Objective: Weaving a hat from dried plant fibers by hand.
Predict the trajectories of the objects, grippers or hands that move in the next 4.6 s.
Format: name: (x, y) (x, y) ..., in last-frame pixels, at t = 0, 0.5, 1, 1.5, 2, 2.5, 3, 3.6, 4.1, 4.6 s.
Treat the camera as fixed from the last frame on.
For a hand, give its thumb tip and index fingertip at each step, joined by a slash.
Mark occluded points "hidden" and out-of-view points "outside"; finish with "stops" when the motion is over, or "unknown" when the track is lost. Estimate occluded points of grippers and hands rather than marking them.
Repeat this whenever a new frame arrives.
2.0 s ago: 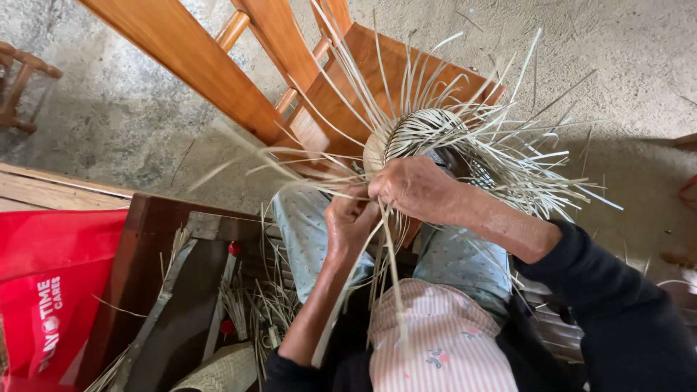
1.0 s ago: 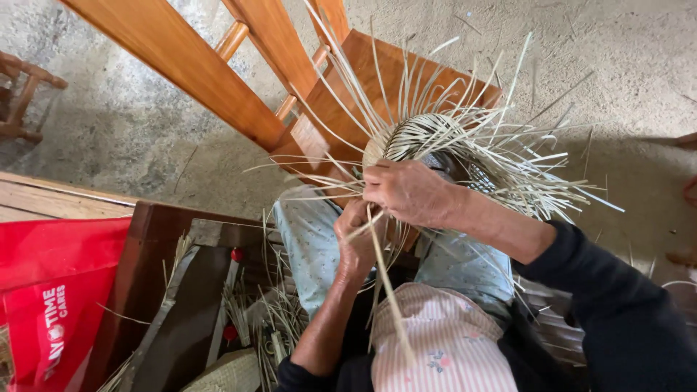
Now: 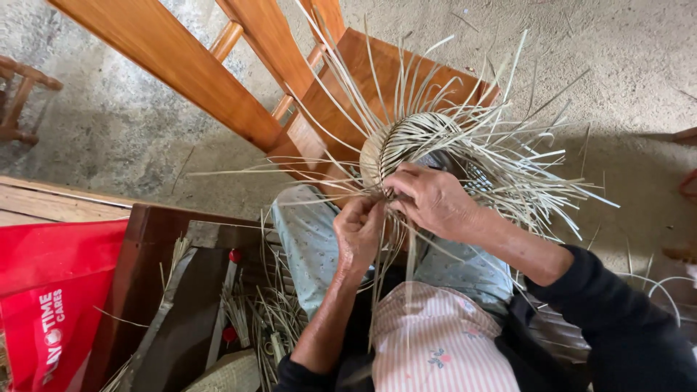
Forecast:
right hand: (390, 202)/(385, 200) (385, 174)/(387, 177) (371, 193)/(379, 190) (416, 230)/(426, 225) (411, 179)/(404, 172) (388, 177)/(377, 195) (381, 196)/(381, 196) (392, 218)/(395, 218) (378, 248)/(380, 242) (400, 219)/(383, 191)

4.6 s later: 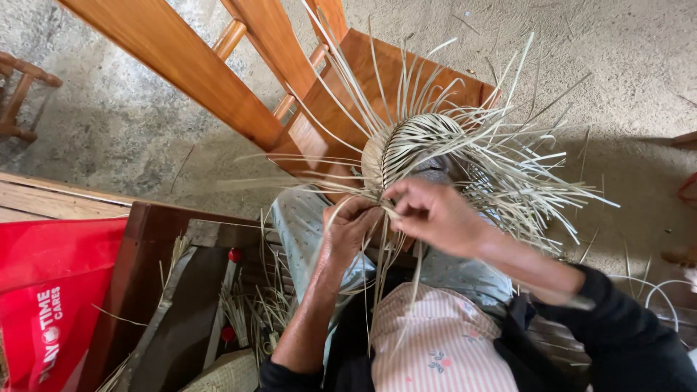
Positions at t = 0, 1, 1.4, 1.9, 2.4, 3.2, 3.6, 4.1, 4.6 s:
left hand: (383, 209)/(379, 206) (380, 208)/(382, 205) (385, 208)/(380, 203) (381, 203)/(373, 203) (387, 201)/(382, 203) (380, 195)/(378, 189) (379, 193)/(379, 190) (389, 195)/(380, 191) (393, 201)/(382, 195)
right hand: (402, 218)/(385, 190) (383, 208)/(384, 202) (373, 196)/(378, 198) (374, 198)/(377, 193) (383, 188)/(386, 198) (370, 189)/(371, 182) (406, 213)/(404, 211) (408, 193)/(402, 185) (386, 192)/(394, 201)

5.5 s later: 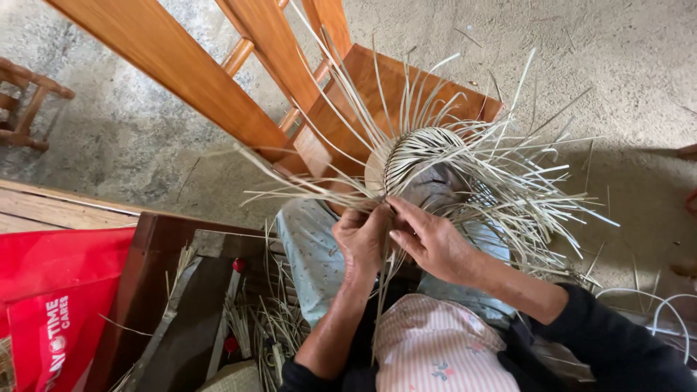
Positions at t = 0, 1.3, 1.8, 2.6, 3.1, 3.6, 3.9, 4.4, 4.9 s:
left hand: (388, 205)/(382, 205) (383, 204)/(381, 204) (380, 200)/(380, 202) (379, 222)/(376, 215) (378, 223)/(373, 219) (378, 221)/(375, 216) (377, 222)/(376, 214) (378, 215)/(374, 213) (376, 217)/(380, 218)
right hand: (392, 230)/(383, 195) (388, 213)/(376, 198) (384, 228)/(395, 231) (395, 225)/(400, 199) (403, 191)/(387, 172) (424, 147)/(398, 127) (377, 215)/(373, 207) (371, 210)/(374, 210) (383, 220)/(386, 225)

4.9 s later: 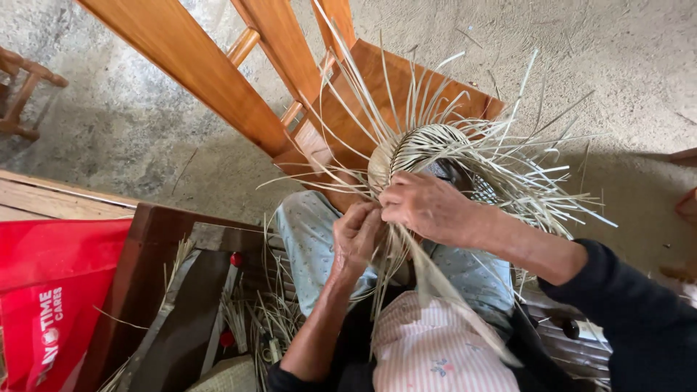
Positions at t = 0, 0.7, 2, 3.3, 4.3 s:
left hand: (378, 210)/(382, 211) (378, 207)/(380, 210) (383, 195)/(381, 199) (394, 203)/(382, 192) (387, 192)/(380, 189)
right hand: (386, 213)/(389, 218) (381, 210)/(384, 213) (380, 187)/(386, 186) (425, 184)/(423, 175) (439, 222)/(432, 211)

